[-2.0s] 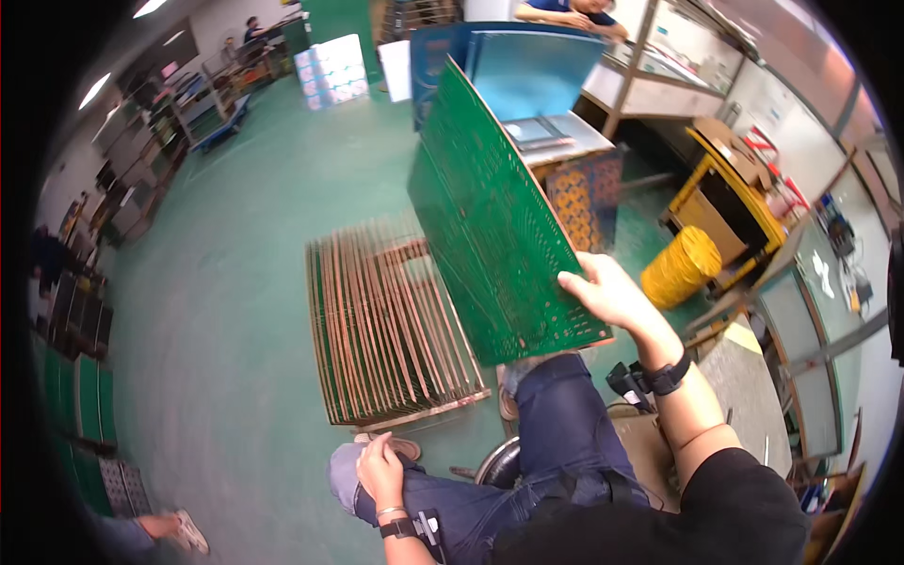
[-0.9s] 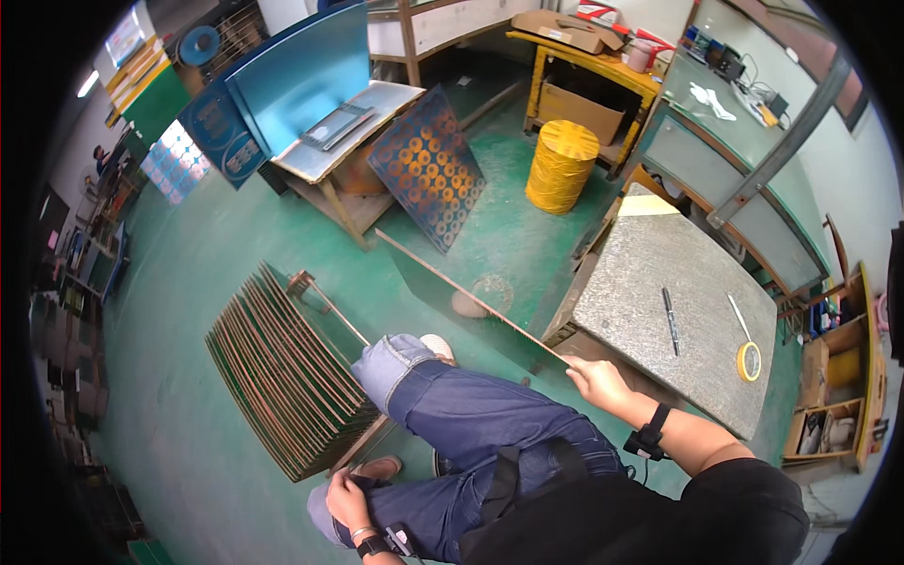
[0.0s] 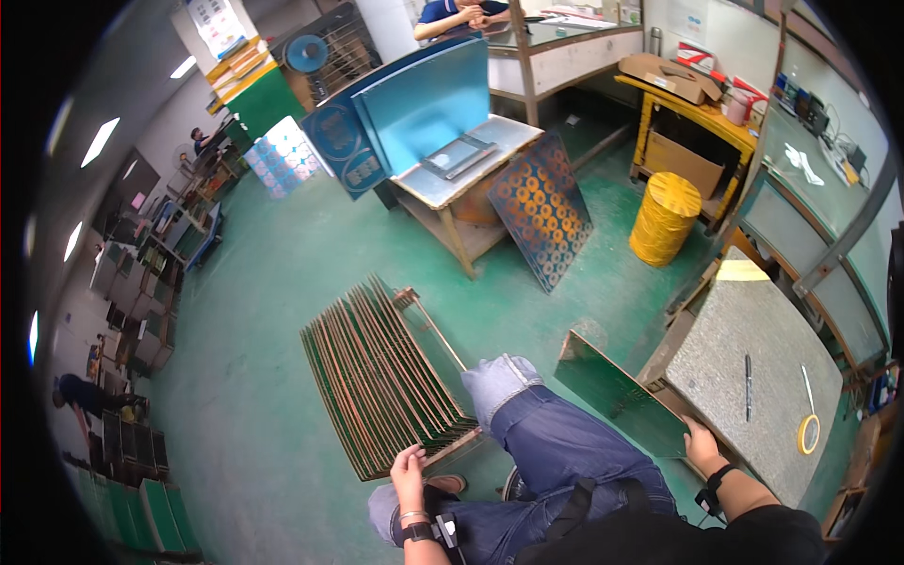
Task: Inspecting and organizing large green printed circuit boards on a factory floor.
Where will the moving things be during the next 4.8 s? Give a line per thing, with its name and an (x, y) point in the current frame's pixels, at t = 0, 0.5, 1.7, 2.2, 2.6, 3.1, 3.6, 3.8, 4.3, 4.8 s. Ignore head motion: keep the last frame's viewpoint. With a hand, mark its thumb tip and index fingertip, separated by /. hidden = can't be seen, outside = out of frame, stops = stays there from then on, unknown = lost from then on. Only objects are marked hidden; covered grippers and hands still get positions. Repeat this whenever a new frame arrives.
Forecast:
large green printed circuit board: (621, 400) (593, 387) (660, 487) stops
large green printed circuit board: (421, 353) (421, 353) (396, 338) (332, 373) (396, 335) (243, 65) hidden hidden hidden hidden
left hand: (412, 454)/(417, 445) (428, 424)/(434, 415) (437, 394)/(435, 396) (271, 545)/(284, 524) (301, 515)/(318, 490) (108, 421)/(109, 365) unknown
right hand: (685, 438)/(685, 415) (658, 418)/(657, 383) (577, 394)/(562, 377) (541, 364)/(533, 341) (579, 296)/(558, 286) outside unknown

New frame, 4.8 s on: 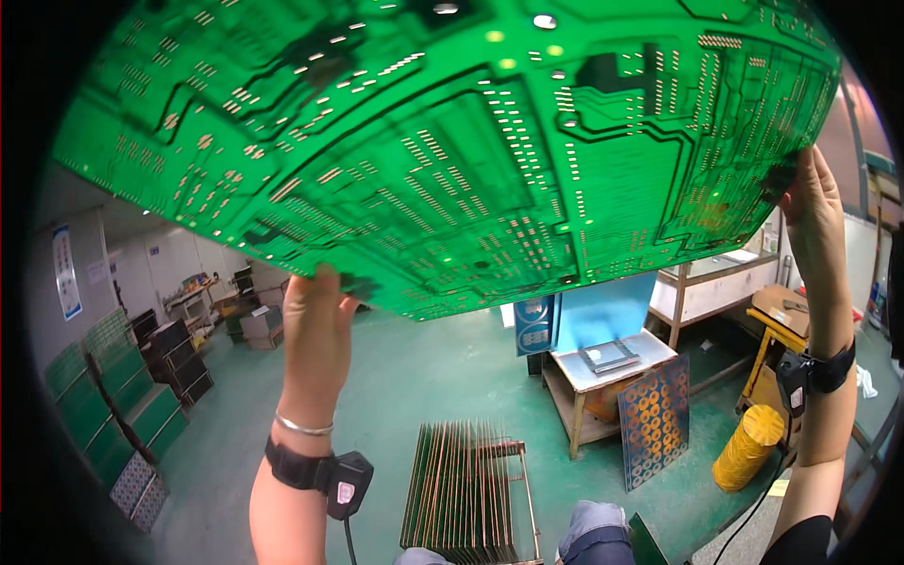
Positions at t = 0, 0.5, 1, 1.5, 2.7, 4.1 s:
large green printed circuit board: (487, 148) (502, 194) (535, 289) (538, 317) (546, 407) (549, 472)
left hand: (326, 265)/(332, 248) (343, 319)/(338, 286) (416, 370)/(417, 357) (426, 387)/(427, 376) (434, 396)/(436, 404) (431, 502)/(446, 495)
right hand: (803, 152)/(775, 128) (710, 252)/(704, 247) (667, 339)/(662, 331) (661, 352)/(659, 345) (656, 407)/(640, 403) (736, 445)/(721, 441)

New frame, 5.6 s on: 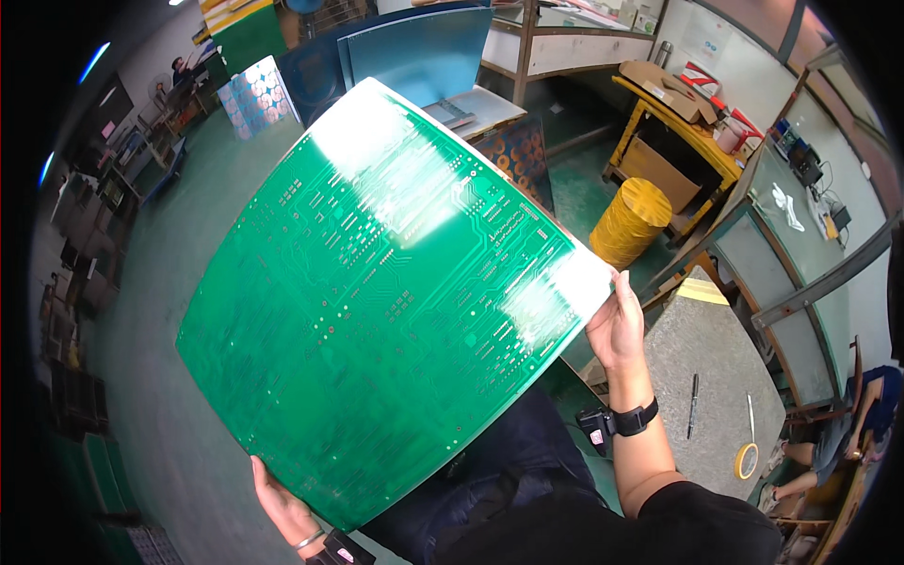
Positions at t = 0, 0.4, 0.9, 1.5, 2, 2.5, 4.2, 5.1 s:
large green printed circuit board: (381, 304) (351, 302) (363, 332) (362, 328) (369, 327) (365, 326) (412, 311) (382, 329)
left hand: (251, 457)/(261, 443) (241, 470)/(253, 450) (251, 486)/(263, 469) (249, 487)/(262, 467) (254, 489)/(266, 470) (248, 499)/(255, 473) unknown
right hand: (626, 268)/(587, 254) (591, 289)/(569, 284) (565, 297)/(554, 310) (567, 304)/(557, 312) (569, 305)/(557, 314) (568, 286)/(557, 295) (591, 266)/(578, 266) (592, 266)/(578, 267)

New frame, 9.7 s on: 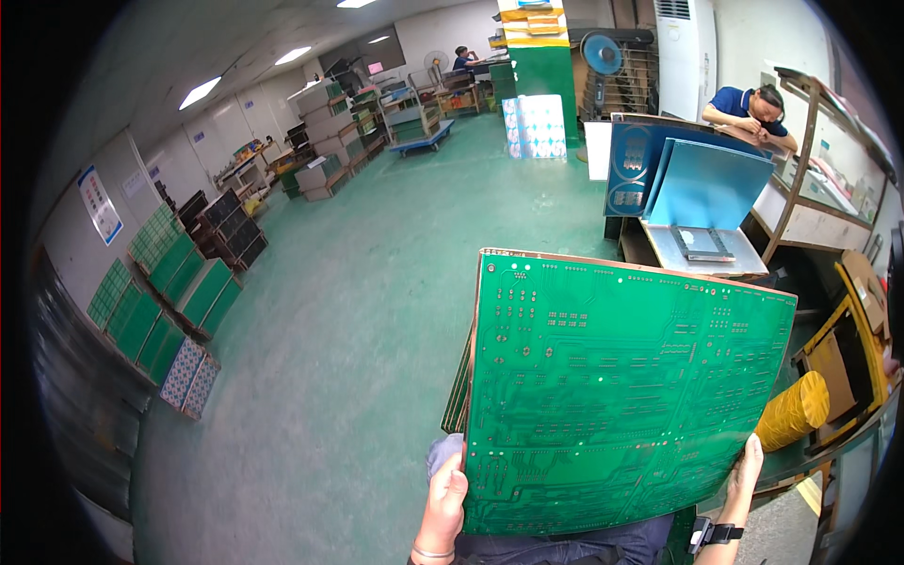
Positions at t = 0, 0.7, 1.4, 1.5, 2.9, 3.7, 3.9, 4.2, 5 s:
large green printed circuit board: (621, 400) (614, 351) (649, 421) (638, 425) (582, 381) (608, 349) (604, 346) (596, 344) (565, 334)
left hand: (457, 470)/(479, 444) (470, 439)/(470, 423) (496, 396)/(490, 373) (493, 406)/(492, 385) (432, 398)/(457, 382) (398, 403)/(422, 394) (390, 407)/(413, 400) (382, 412)/(403, 408) (376, 431)/(397, 420)
right hand: (752, 434)/(744, 431) (782, 390)/(779, 375) (784, 389)/(773, 366) (778, 360)/(764, 337) (746, 416)/(739, 397) (716, 438)/(707, 415) (710, 443)/(697, 423) (698, 452)/(685, 432) (682, 461)/(676, 441)

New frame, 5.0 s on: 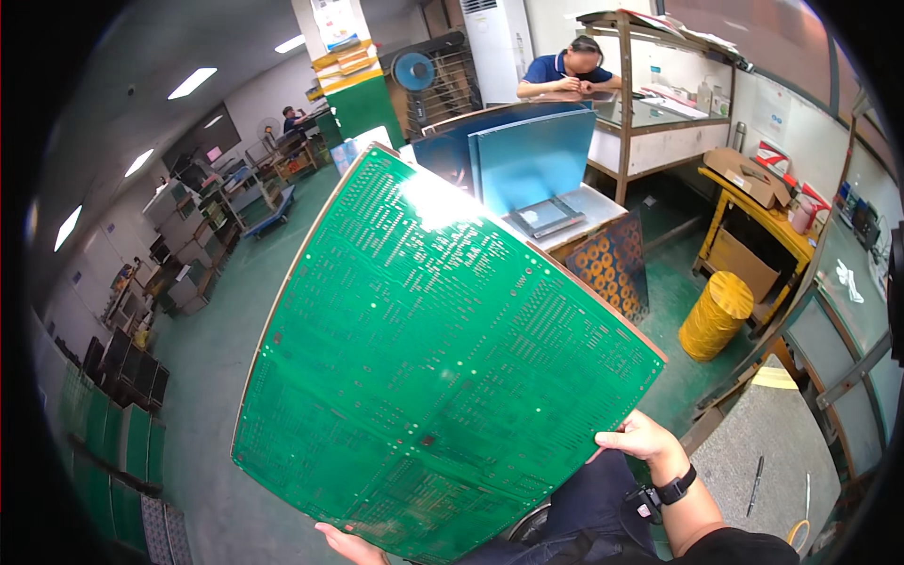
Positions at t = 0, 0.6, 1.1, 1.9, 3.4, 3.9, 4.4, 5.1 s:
large green printed circuit board: (424, 374) (430, 374) (433, 376) (430, 374) (434, 378) (430, 369) (432, 366) (447, 397)
left hand: (315, 524)/(330, 505) (316, 524)/(337, 510) (315, 525)/(335, 514) (309, 534)/(325, 513) (314, 538)/(326, 519) (316, 535)/(333, 519) (316, 536)/(334, 521) (332, 532)/(355, 520)
right hand: (597, 438)/(581, 422) (599, 439)/(586, 421) (599, 440)/(586, 423) (601, 439)/(589, 416) (604, 431)/(592, 409) (599, 431)/(590, 413) (597, 435)/(587, 412) (623, 399)/(611, 378)

